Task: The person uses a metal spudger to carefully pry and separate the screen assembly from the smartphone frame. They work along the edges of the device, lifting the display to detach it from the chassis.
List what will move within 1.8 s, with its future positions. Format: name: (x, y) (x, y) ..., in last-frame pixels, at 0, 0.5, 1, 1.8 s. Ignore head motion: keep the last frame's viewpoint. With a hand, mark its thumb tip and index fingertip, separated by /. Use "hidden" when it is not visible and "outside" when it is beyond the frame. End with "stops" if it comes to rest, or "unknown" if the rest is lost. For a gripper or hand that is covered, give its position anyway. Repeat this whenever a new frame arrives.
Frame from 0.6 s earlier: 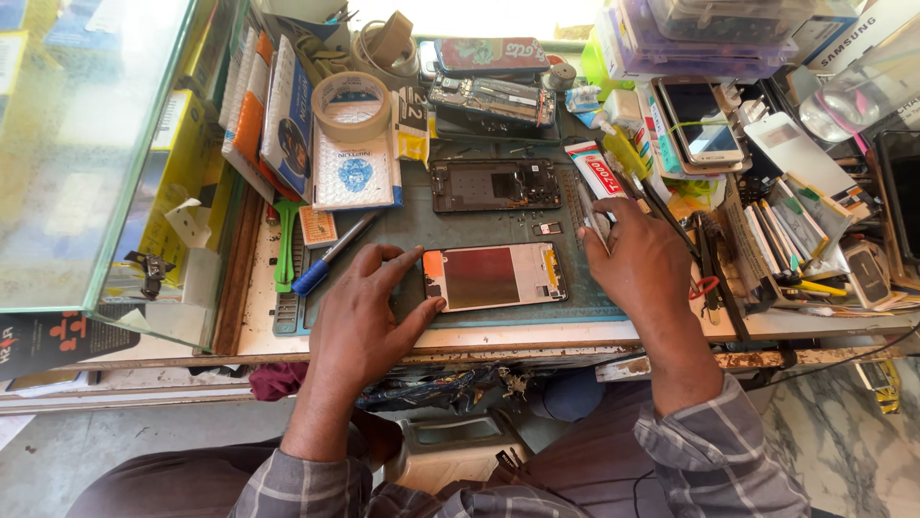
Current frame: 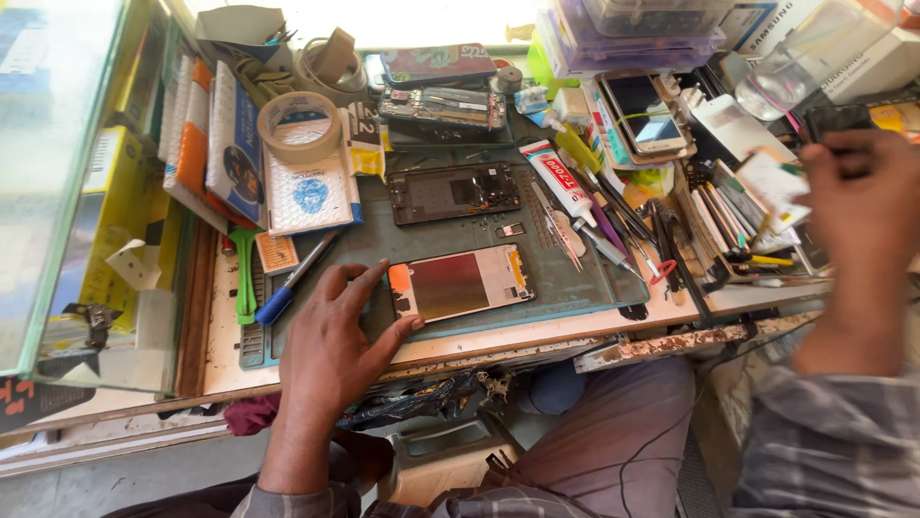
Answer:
black smartphone: (848, 127) (848, 127) (854, 159) (855, 162)
right hand: (810, 151)/(828, 148) (772, 193)/(784, 192) (851, 159)/(870, 166) (820, 174)/(893, 154)

